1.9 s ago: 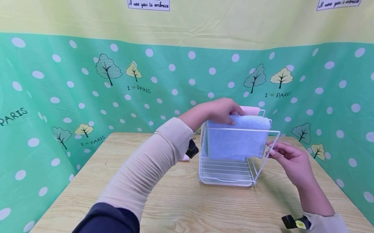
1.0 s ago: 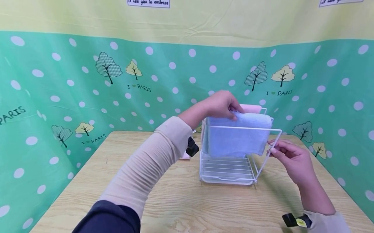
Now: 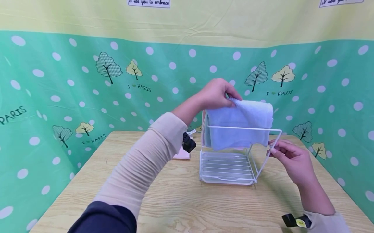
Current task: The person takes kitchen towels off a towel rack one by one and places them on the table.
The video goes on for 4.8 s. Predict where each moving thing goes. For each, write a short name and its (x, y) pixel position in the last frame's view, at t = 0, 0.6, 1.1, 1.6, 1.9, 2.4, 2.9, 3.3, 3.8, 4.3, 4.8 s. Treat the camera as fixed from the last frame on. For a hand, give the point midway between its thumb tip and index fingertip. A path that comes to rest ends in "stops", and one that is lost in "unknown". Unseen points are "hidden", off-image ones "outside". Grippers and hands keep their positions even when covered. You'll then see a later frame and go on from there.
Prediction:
light blue towel: (239, 124) (236, 121) (232, 118) (229, 116) (228, 114) (228, 108) (224, 102) (221, 100) (218, 99) (215, 98) (209, 94)
left hand: (236, 103) (230, 100) (223, 97) (217, 95) (214, 93) (211, 88) (203, 85) (197, 85) (193, 85) (190, 85) (182, 82)

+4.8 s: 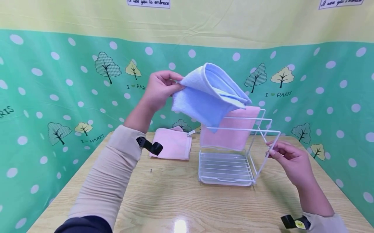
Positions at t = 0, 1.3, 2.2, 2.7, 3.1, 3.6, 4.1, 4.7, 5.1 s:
light blue towel: (209, 95) (164, 104) (153, 118) (146, 121) (142, 125) (142, 128) (147, 129) (142, 135) (134, 140)
left hand: (182, 82) (148, 82) (136, 102) (128, 108) (122, 112) (123, 117) (127, 120) (123, 128) (116, 132)

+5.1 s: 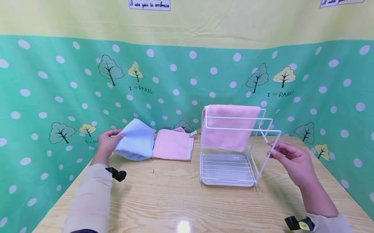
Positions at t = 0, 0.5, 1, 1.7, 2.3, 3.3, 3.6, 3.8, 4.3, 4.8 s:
light blue towel: (136, 140) (132, 145) (133, 148) (132, 148) (136, 145) (136, 140) stops
left hand: (119, 133) (116, 139) (118, 147) (126, 157) (129, 154) (131, 146) (135, 144) (137, 143) (143, 140) (150, 138)

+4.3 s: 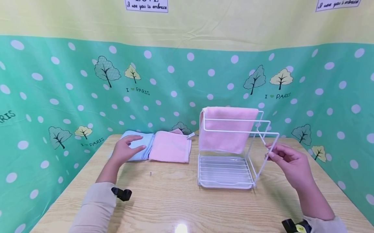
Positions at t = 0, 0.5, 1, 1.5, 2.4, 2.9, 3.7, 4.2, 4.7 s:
left hand: (141, 142) (147, 140) (156, 138) (165, 131) (195, 117) (206, 108) (218, 110) (226, 112) (230, 111)

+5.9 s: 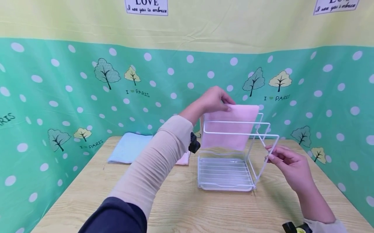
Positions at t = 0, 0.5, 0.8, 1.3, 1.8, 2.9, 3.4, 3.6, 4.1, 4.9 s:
pink towel: (228, 127) (230, 118) (228, 113) (224, 107) (216, 94) (174, 98) (165, 110) (163, 115) (162, 126) (162, 140)
left hand: (232, 108) (229, 98) (225, 93) (217, 86) (201, 74) (155, 74) (146, 88) (144, 93) (145, 107) (143, 123)

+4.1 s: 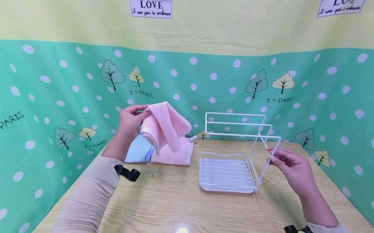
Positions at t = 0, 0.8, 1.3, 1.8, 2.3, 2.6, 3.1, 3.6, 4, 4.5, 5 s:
pink towel: (165, 126) (165, 140) (169, 152) (181, 163) (173, 174) (165, 177) (157, 180) (149, 183) (143, 184) (138, 186) (138, 186)
left hand: (148, 107) (146, 123) (152, 134) (162, 147) (158, 157) (148, 162) (138, 169) (130, 177) (123, 179) (118, 182) (118, 182)

